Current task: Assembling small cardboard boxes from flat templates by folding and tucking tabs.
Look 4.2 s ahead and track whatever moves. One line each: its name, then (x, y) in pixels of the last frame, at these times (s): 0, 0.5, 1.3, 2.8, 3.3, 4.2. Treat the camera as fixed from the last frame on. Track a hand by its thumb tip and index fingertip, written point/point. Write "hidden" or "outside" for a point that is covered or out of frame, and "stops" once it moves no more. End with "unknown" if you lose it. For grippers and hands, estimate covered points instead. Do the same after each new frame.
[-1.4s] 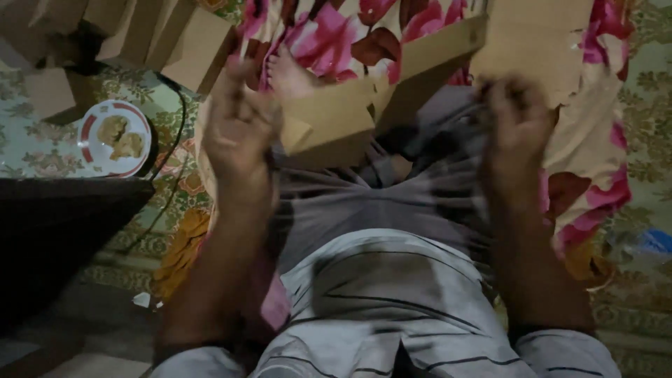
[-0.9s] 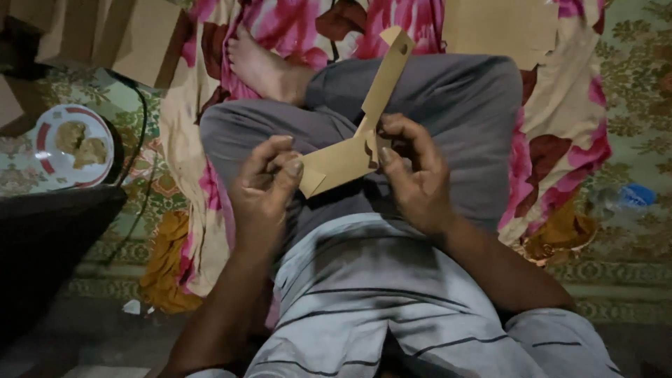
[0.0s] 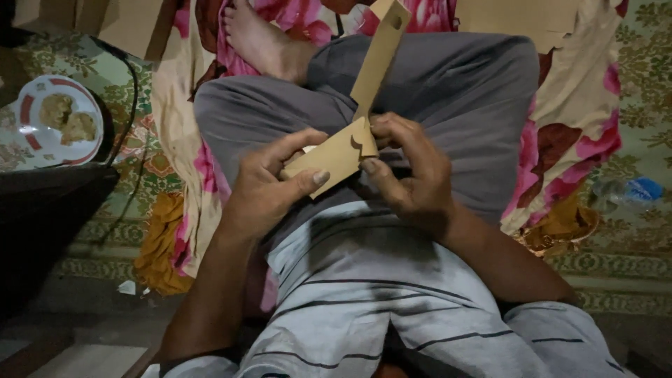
brown cardboard box template: (359, 121) (373, 121) (371, 117) (359, 127) (351, 138) (336, 118)
left hand: (330, 174)/(326, 130) (347, 154)/(355, 141) (353, 142)/(362, 138) (348, 159)/(357, 158) (342, 167)/(350, 171) (364, 167)/(367, 158)
right hand: (364, 161)/(373, 128) (375, 146)/(376, 139) (375, 144)/(376, 144) (375, 170)/(369, 168) (370, 187)/(365, 177) (378, 159)/(380, 153)

